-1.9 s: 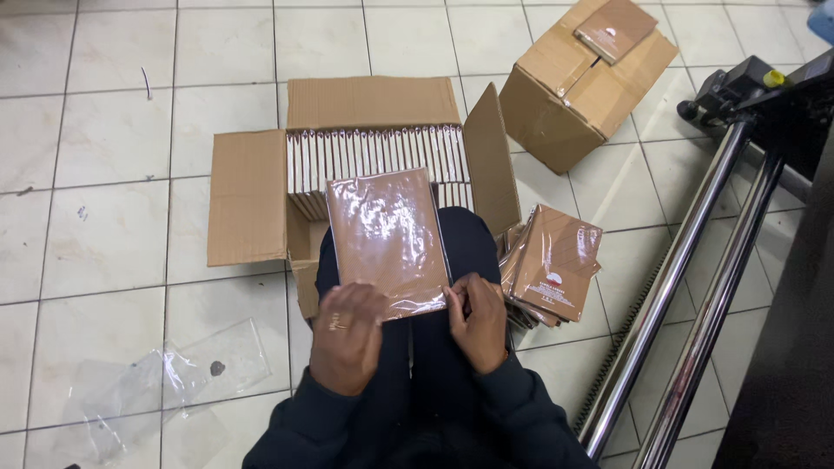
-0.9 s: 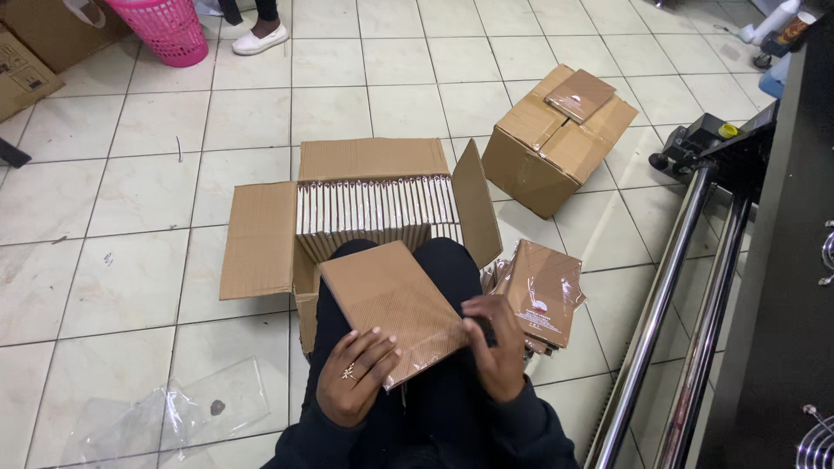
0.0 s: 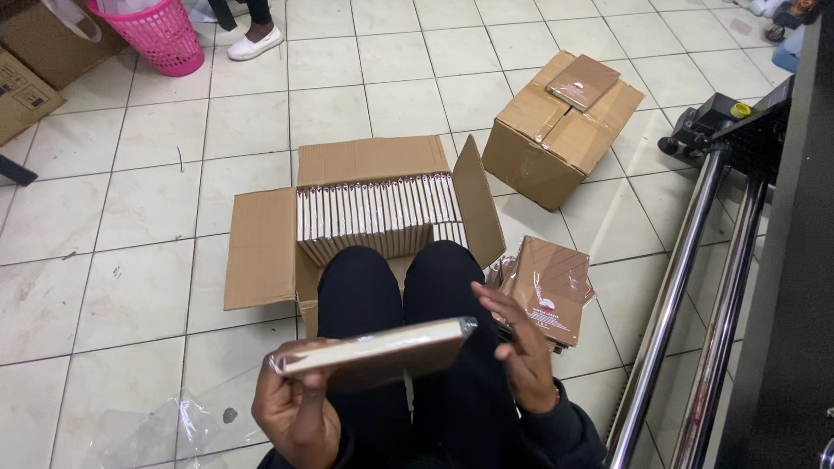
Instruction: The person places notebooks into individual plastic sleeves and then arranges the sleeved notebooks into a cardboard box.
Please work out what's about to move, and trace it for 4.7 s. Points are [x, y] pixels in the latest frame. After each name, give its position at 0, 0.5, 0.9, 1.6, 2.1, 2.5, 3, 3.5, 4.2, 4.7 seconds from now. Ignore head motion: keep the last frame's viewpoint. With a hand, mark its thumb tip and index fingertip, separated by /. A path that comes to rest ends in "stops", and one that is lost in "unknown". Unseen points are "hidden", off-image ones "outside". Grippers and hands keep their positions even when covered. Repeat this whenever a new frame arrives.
brown notebook in plastic sleeve: [378, 356] [476, 293] [593, 265] [543, 265] [544, 276] stops
brown notebook with white logo: hidden hidden hidden hidden hidden [439, 240] [439, 240] [437, 237] [468, 212] [362, 294]
left hand: [314, 370]/[318, 349] [459, 355]/[449, 335] [463, 341]/[462, 347] [463, 340]/[464, 344] [446, 338]/[448, 343] [441, 335]/[444, 341] [442, 334]/[445, 339] [440, 329]/[444, 336] [452, 312]/[430, 273] [328, 310]/[323, 288]
right hand: [500, 350]/[479, 300] [504, 307]/[509, 290] [598, 277]/[612, 275] [517, 286]/[554, 264] [506, 298]/[541, 275] [456, 251]/[456, 268] [435, 259]/[439, 260] [429, 257]/[433, 233] [496, 254]/[529, 239] [435, 302]/[442, 261]

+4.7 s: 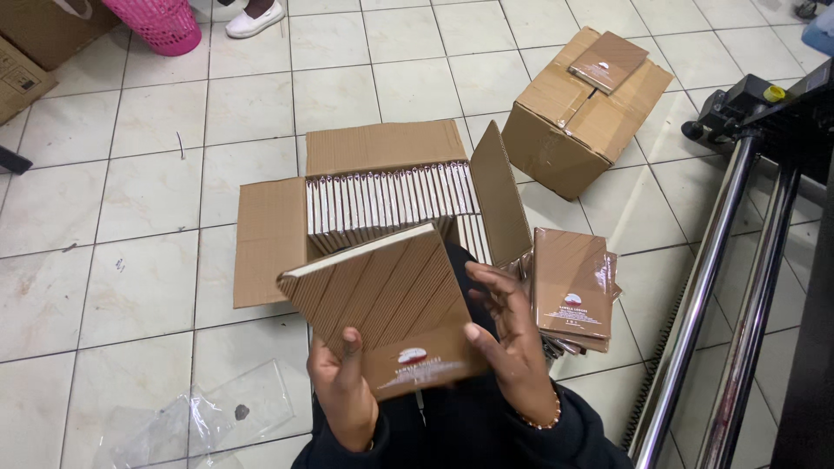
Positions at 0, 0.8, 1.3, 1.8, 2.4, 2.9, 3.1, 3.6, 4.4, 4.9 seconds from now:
brown notebook with white logo: [388, 313] [410, 349] [378, 357] [412, 340] [450, 343] [458, 339] [484, 333] [518, 318] [490, 325] [459, 349]
bunch of clear plastic sleeves: [198, 421] [198, 421] [198, 421] [198, 421] [198, 421] [198, 421] [198, 421] [188, 415] [205, 352] [355, 163]
left hand: [349, 328]/[341, 300] [339, 318]/[364, 292] [348, 313]/[373, 295] [359, 324]/[367, 320] [277, 390]/[260, 403] [249, 413]/[260, 443] [237, 415]/[238, 447] [241, 403]/[180, 414] [205, 358]/[195, 351] [361, 188]/[356, 173]
right hand: [472, 324]/[477, 274] [453, 361]/[423, 335] [441, 341]/[415, 326] [487, 310]/[434, 309] [476, 325]/[486, 312] [499, 294]/[506, 285] [528, 287]/[536, 280] [559, 278]/[568, 266] [530, 275]/[536, 278] [542, 288]/[548, 281]

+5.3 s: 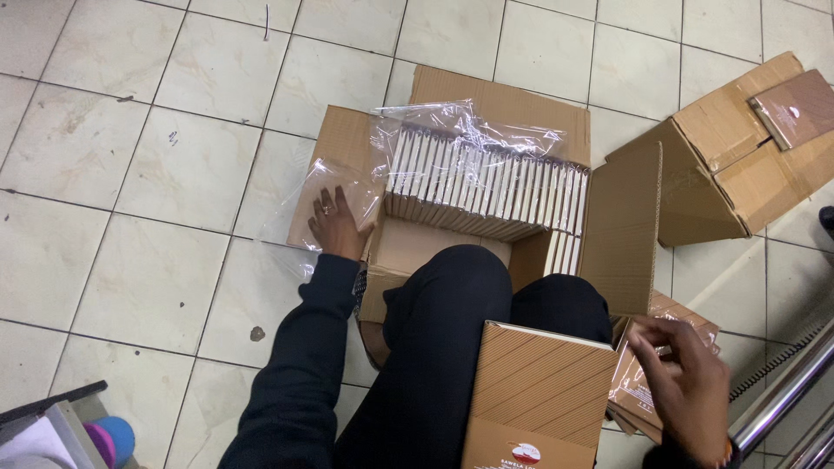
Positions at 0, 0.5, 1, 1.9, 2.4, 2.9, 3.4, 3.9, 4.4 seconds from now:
brown notebook with white logo: [540, 403] [540, 403] [540, 403] [540, 403] [540, 403] [540, 403] [540, 403] [540, 403] [524, 440]
bunch of clear plastic sleeves: [463, 146] [444, 169] [482, 158] [499, 167] stops
clear plastic sleeve: [319, 219] [301, 250] [267, 246] outside outside [508, 390] [559, 377] [412, 409] [404, 360]
left hand: [374, 225]/[336, 187] [318, 256]/[330, 248] [221, 258]/[226, 253] outside outside/[443, 459] [518, 399]/[515, 351] [544, 464]/[549, 406] [480, 405]/[496, 370] [447, 415]/[472, 396]
right hand: [631, 336]/[638, 324] [484, 216]/[474, 188] [524, 205]/[537, 174] outside outside [541, 423]/[560, 434] [508, 434]/[512, 390] [487, 444]/[493, 391] [530, 417]/[550, 358]

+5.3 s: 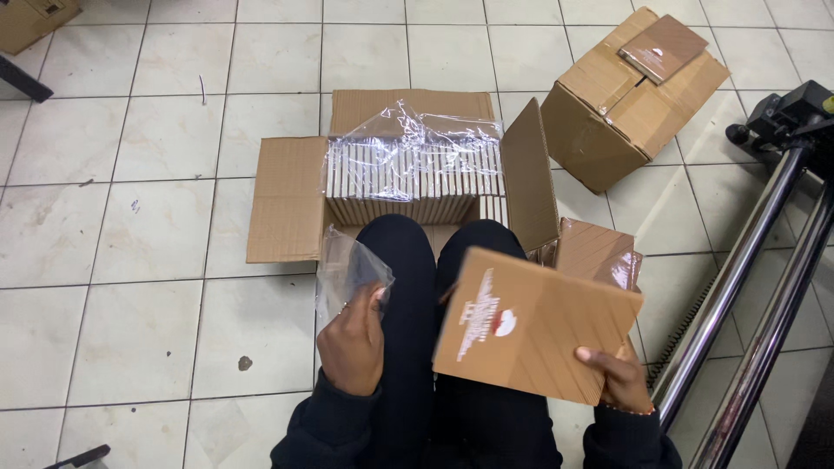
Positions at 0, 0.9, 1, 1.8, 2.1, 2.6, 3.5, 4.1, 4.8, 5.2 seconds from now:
brown notebook with white logo: [537, 326] [485, 351] [482, 352] [482, 316] [480, 314] [470, 312] [442, 313] [416, 314] [430, 302] [418, 304]
clear plastic sleeve: [349, 276] [352, 277] [356, 261] [390, 241] [387, 241] [387, 233] [397, 213] [373, 222] [397, 215] [383, 218]
left hand: [377, 297]/[376, 286] [418, 299]/[412, 283] [414, 304]/[409, 292] [394, 322]/[395, 310] [399, 320]/[403, 311] [427, 320]/[430, 315] [452, 287]/[461, 275] [448, 285]/[456, 274] [418, 308]/[419, 301] [436, 299]/[443, 283]
right hand: [582, 350]/[589, 309] [525, 356]/[523, 319] [523, 356]/[521, 319] [523, 333]/[535, 304] [522, 337]/[531, 311] [511, 334]/[520, 315] [456, 368]/[466, 330] [441, 376]/[446, 392] [452, 365]/[463, 368] [444, 370]/[468, 393]

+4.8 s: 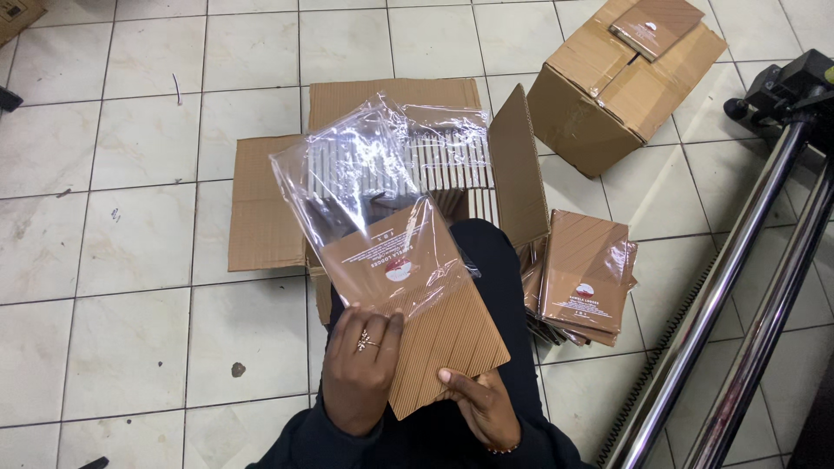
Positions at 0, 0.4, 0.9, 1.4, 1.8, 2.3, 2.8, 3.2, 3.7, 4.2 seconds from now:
brown notebook with white logo: [414, 307] [402, 310] [401, 303] [415, 290] [426, 288] [457, 268] [436, 277] [434, 272] [426, 273] [385, 293]
clear plastic sleeve: [369, 224] [353, 228] [357, 222] [391, 241] [405, 232] [448, 246] [420, 241] [416, 237] [411, 241] [359, 274]
left hand: [395, 321]/[396, 314] [414, 310]/[421, 293] [426, 311]/[437, 291] [472, 328]/[483, 306] [432, 324]/[437, 312] [478, 329]/[482, 300] [443, 370]/[446, 352] [439, 336]/[437, 316] [434, 329]/[416, 303] [439, 312]/[435, 287]
right hand: [439, 373]/[450, 375] [430, 379]/[456, 402] [430, 376]/[427, 344] [446, 387]/[465, 324] [446, 363]/[445, 335] [468, 344]/[476, 319] [448, 357]/[423, 342] [453, 343]/[431, 334] [473, 334]/[448, 313] [438, 353]/[456, 332]

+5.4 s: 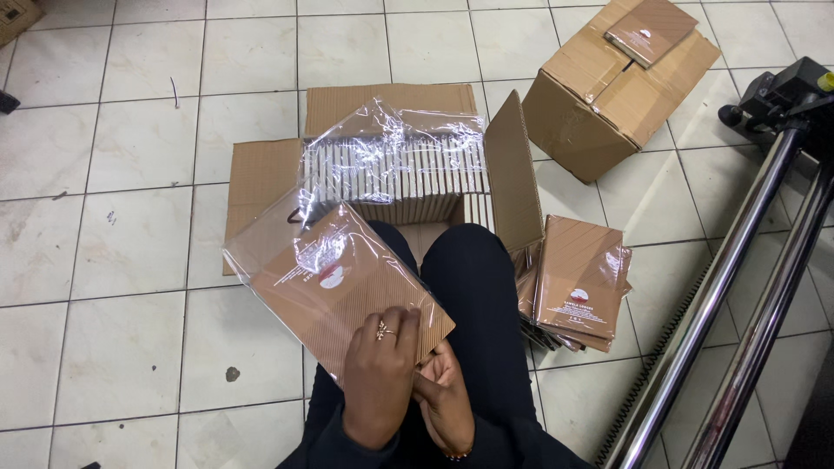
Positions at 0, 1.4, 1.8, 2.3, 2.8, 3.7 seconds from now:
brown notebook with white logo: [352, 300] [409, 295] [404, 285] [393, 275] [404, 260] [429, 289]
clear plastic sleeve: [328, 276] [382, 266] [387, 262] [385, 259] [404, 260] [429, 289]
left hand: [407, 328]/[413, 309] [352, 196]/[349, 193] [302, 242]/[289, 228] [433, 319]/[440, 301] [468, 331]/[466, 326] [443, 376]/[445, 365]
right hand: [400, 372]/[412, 322] [448, 347]/[458, 320] [442, 344]/[446, 356] [424, 350]/[442, 305] [477, 318]/[471, 337] [435, 367]/[431, 343]

